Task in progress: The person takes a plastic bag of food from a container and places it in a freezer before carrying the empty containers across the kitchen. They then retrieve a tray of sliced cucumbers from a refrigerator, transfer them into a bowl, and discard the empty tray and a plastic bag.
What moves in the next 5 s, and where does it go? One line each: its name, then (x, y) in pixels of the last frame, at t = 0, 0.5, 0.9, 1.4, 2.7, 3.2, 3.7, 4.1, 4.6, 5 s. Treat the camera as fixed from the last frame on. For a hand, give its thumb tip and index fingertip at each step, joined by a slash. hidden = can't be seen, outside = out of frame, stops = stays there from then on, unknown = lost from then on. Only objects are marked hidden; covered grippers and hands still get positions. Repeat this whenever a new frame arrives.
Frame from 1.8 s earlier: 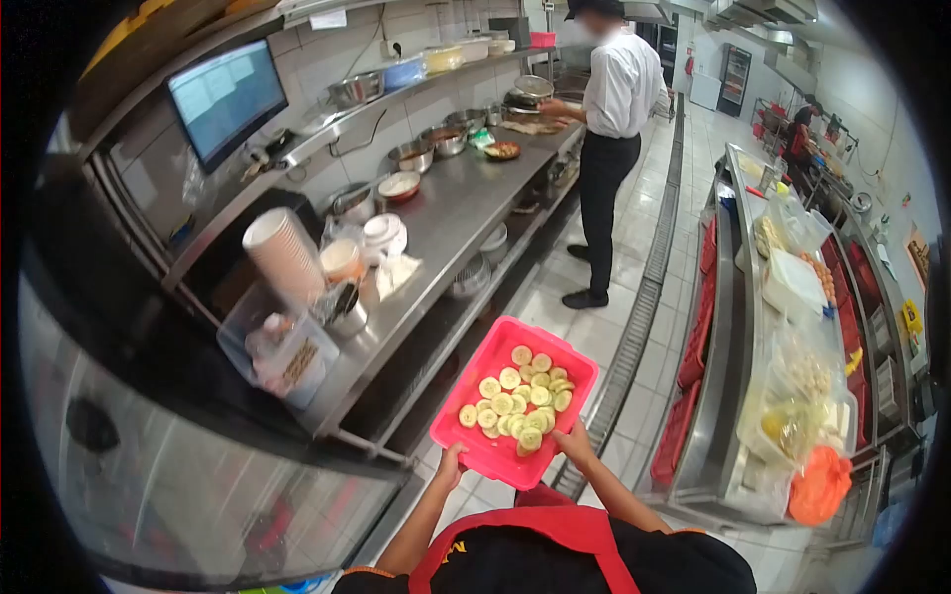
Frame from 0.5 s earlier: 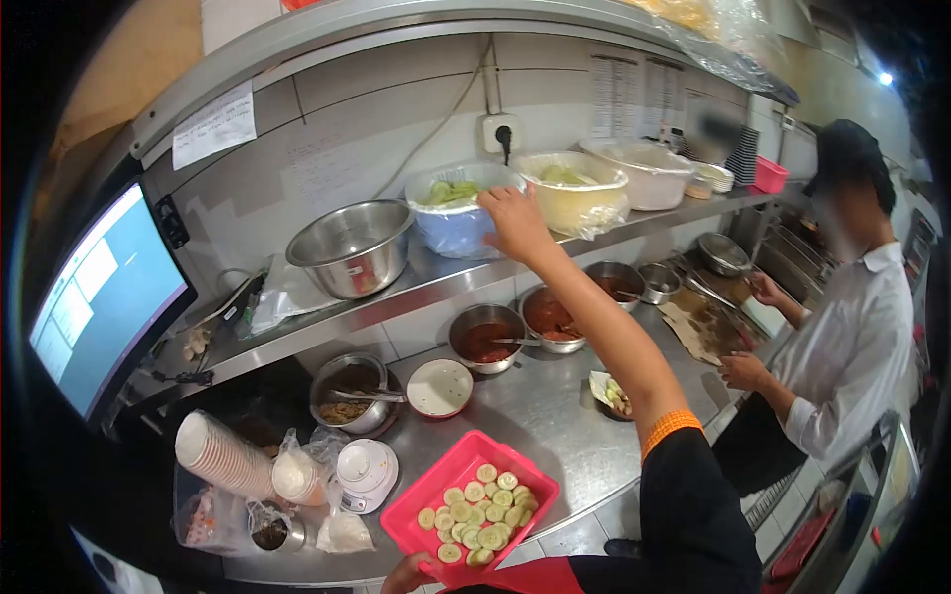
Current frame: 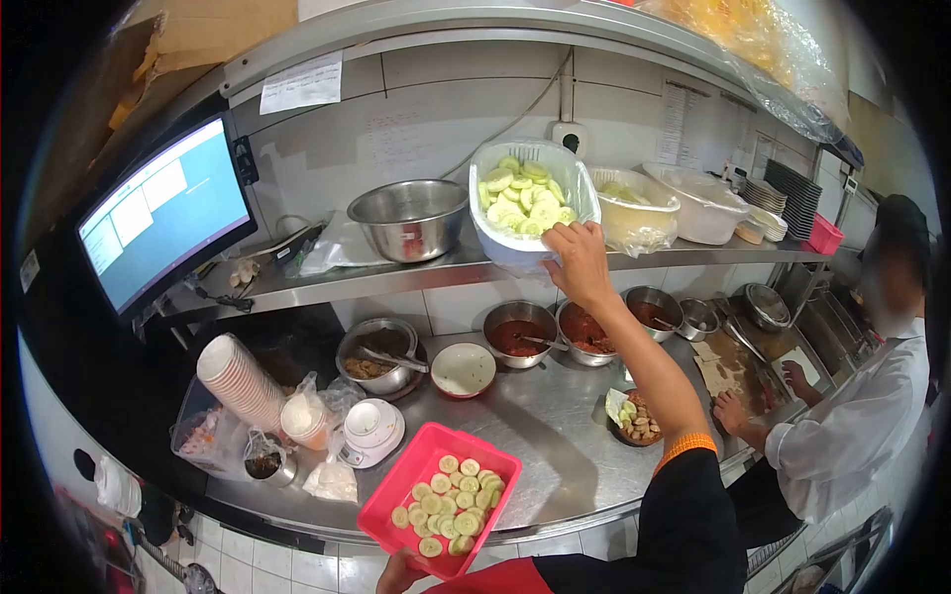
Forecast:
pink plastic tray: (441, 499) (432, 509) (321, 559) (228, 578) (234, 568) (279, 530) (328, 464) (380, 456) (413, 414) (448, 410)
blue and white basket of cucumber slices: (533, 200) (524, 225) (524, 225) (524, 225) (524, 225) (528, 226) (510, 463) (464, 486) (454, 471) (454, 471)
pile of cucumber slices: (450, 505) (438, 509) (324, 557) (230, 586) (244, 584) (290, 547) (309, 493) (354, 477) (396, 436) (438, 451)
left hand: (413, 550)/(428, 542) (415, 567)/(422, 567) outside outside outside (295, 593)/(305, 585) (309, 549)/(305, 535) (342, 490)/(335, 471) (371, 462)/(363, 446) (393, 447)/(388, 434)
right hand: (550, 261)/(551, 243) (487, 350)/(485, 337) (345, 518)/(337, 499) (234, 547)/(224, 536) (293, 384)/(303, 366) (556, 228)/(559, 242) (535, 502)/(543, 478) (478, 505)/(492, 490) (468, 433)/(482, 413) (523, 417)/(525, 405)

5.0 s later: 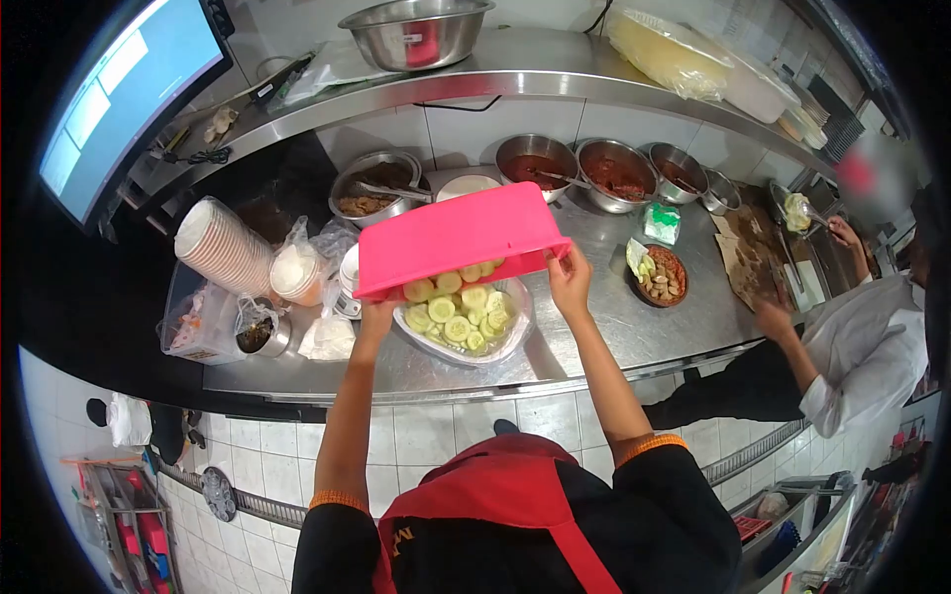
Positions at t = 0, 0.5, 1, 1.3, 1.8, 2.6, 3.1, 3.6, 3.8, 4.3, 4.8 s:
pink plastic tray: (461, 241) (428, 231) (324, 278) (285, 328) (234, 497) outside (426, 593) (400, 543) (392, 541) (407, 554) outside
blue and white basket of cucumber slices: (464, 315) (464, 315) (461, 312) (426, 357) (486, 342) (547, 34) (395, 132) stops
pile of cucumber slices: (450, 290) (450, 313) (462, 310) (432, 348) (496, 331) hidden hidden hidden hidden hidden hidden
single cucumber slice: hidden hidden (400, 344) hidden hidden (413, 437) (413, 437) (413, 437) (413, 437) (416, 470) (419, 448)
left hand: (396, 289)/(390, 275) (370, 286)/(360, 275) (342, 350)/(329, 339) (323, 377)/(316, 377) (266, 537)/(268, 523) outside/(429, 588) (443, 593)/(447, 580) (423, 547)/(424, 542) (411, 546)/(414, 542) (420, 555)/(421, 546) outside
right hand: (550, 252)/(552, 238) (530, 236)/(544, 203) (495, 333)/(496, 332) (449, 384)/(446, 376) (595, 377)/(587, 354) (605, 17)/(596, 45) (392, 436)/(384, 432) (428, 450)/(428, 447) (416, 441)/(414, 434) (411, 469)/(413, 466) (409, 450)/(409, 443)

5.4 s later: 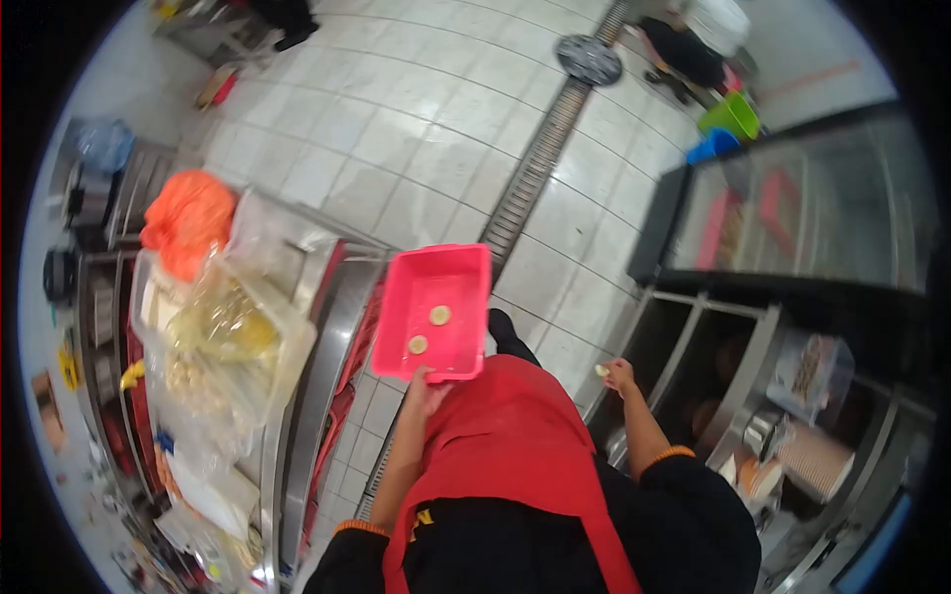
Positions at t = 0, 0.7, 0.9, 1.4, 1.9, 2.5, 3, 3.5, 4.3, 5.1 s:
pink plastic tray: (432, 312) (453, 216) (453, 214) (406, 100) (327, 47) (270, 51) (193, 108) (179, 132) (202, 128) (190, 79)
single cucumber slice: (602, 370) (510, 252) (466, 200) (342, 72) (269, 44) (233, 59) (162, 135) (153, 160) (172, 144) (169, 81)
translucent plastic container: (220, 497) (220, 497) (220, 497) (220, 497) (220, 497) (220, 497) (218, 483) (226, 488) (160, 493) (104, 150)
large off-white container lid: (208, 493) (208, 493) (208, 493) (208, 493) (208, 493) (208, 493) (211, 496) (224, 502) (167, 519) (111, 170)
left hand: (431, 366)/(442, 359) (417, 273)/(418, 267) (420, 267)/(403, 268) (392, 142)/(395, 142) (300, 47)/(322, 61) (97, 183)/(108, 180) (196, 468)/(206, 470) (213, 474)/(225, 476) (157, 506)/(166, 508) (102, 164)/(103, 167)
right hand: (603, 366)/(608, 367) (581, 346)/(587, 347) (574, 231)/(584, 237) (480, 100)/(502, 97) (365, 34)/(359, 29) (280, 19)/(272, 22) (190, 87)/(189, 91) (170, 117)/(169, 119) (197, 101)/(194, 102) (188, 55)/(187, 54)

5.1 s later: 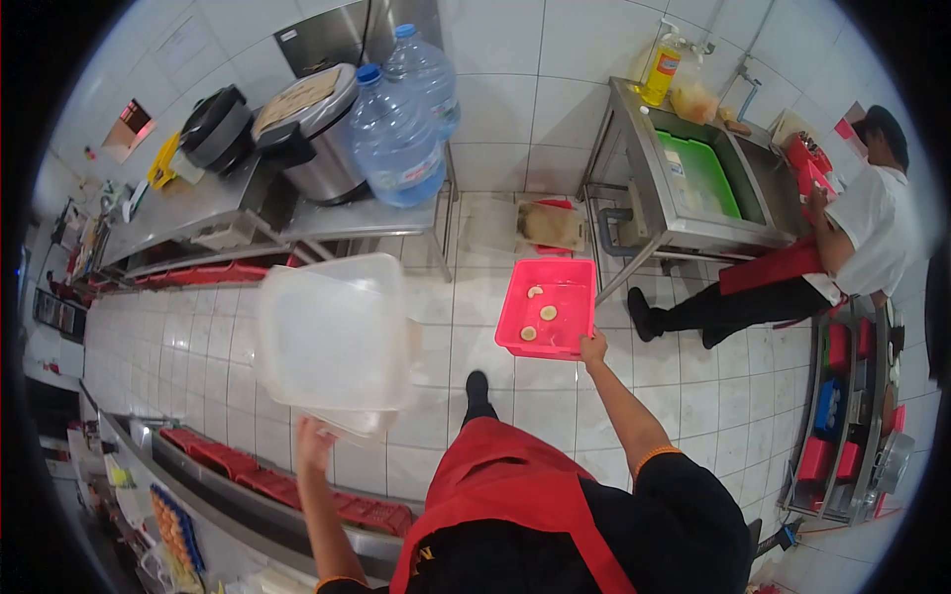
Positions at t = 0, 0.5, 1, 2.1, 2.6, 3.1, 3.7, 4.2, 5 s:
pink plastic tray: (547, 307) (564, 242) (553, 211) stops
single cucumber slice: (535, 291) (555, 222) (542, 184) hidden hidden hidden hidden hidden hidden
translucent plastic container: (342, 356) (516, 262) (545, 223) (556, 214) stops
large off-white container lid: (334, 333) (509, 263) (547, 233) (604, 208) (609, 209) (614, 212) (608, 212) (558, 208) (556, 216)
small translucent lid: hidden hidden hidden (555, 212) (555, 216) (554, 188) (559, 188) hidden hidden
clear plastic bag: hidden hidden hidden hidden hidden hidden (541, 194) (522, 193) (502, 196)
yellowish food piece: hidden hidden hidden (555, 214) (555, 214) hidden hidden (526, 185) (510, 182)
left hand: (315, 417)/(314, 409) (486, 270)/(482, 269) (517, 224)/(516, 218) (553, 227)/(548, 220) (545, 218)/(546, 232) (541, 185)/(541, 188) (546, 198)/(540, 201) (509, 188)/(509, 193) (463, 212)/(472, 207)
right hand: (585, 336)/(587, 322) (587, 241)/(592, 235) (583, 204)/(586, 215) (618, 212)/(618, 217) (623, 211)/(623, 216) (627, 213)/(627, 219) (622, 209)/(621, 214) (583, 197)/(580, 201) (511, 172)/(500, 181)

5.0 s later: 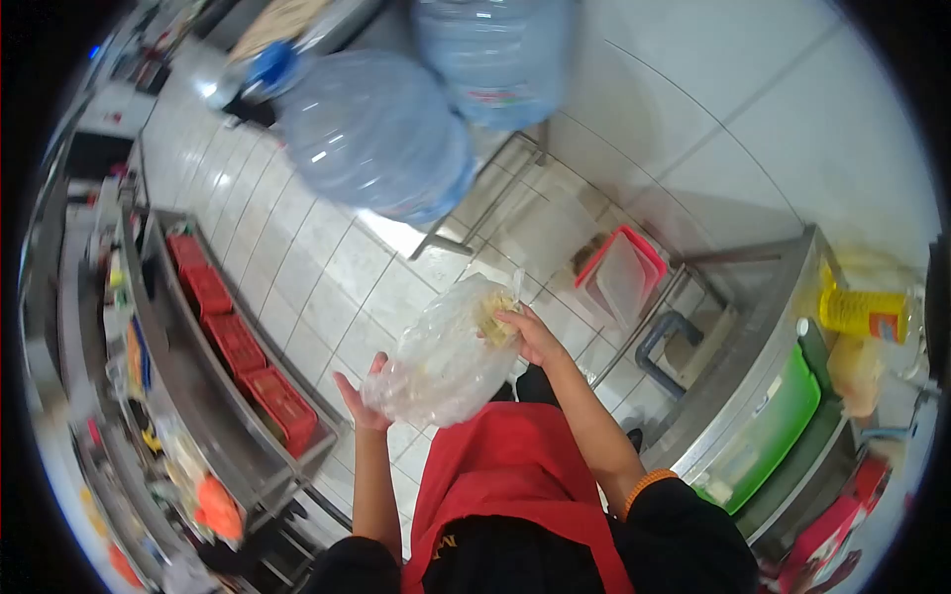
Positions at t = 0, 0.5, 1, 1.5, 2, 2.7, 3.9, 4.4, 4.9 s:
clear plastic bag: (443, 356) (324, 566) (302, 573) outside (249, 562) (246, 513) (197, 471) (155, 414) (127, 363)
yellowish food piece: (498, 316) (308, 557) outside (248, 576) (220, 561) (196, 541) (109, 415) hidden hidden
left hand: (355, 373)/(389, 352) (306, 550)/(308, 541) (311, 560)/(311, 552) outside (266, 575)/(264, 570) (246, 526)/(247, 522) (192, 479)/(196, 476) (174, 455)/(178, 455) (126, 355)/(129, 355)
right hand: (499, 315)/(488, 302) (306, 564)/(297, 554) outside outside (223, 569)/(212, 561) (195, 549)/(185, 536) (107, 422)/(106, 417) (134, 357)/(134, 348) (100, 368)/(100, 368)

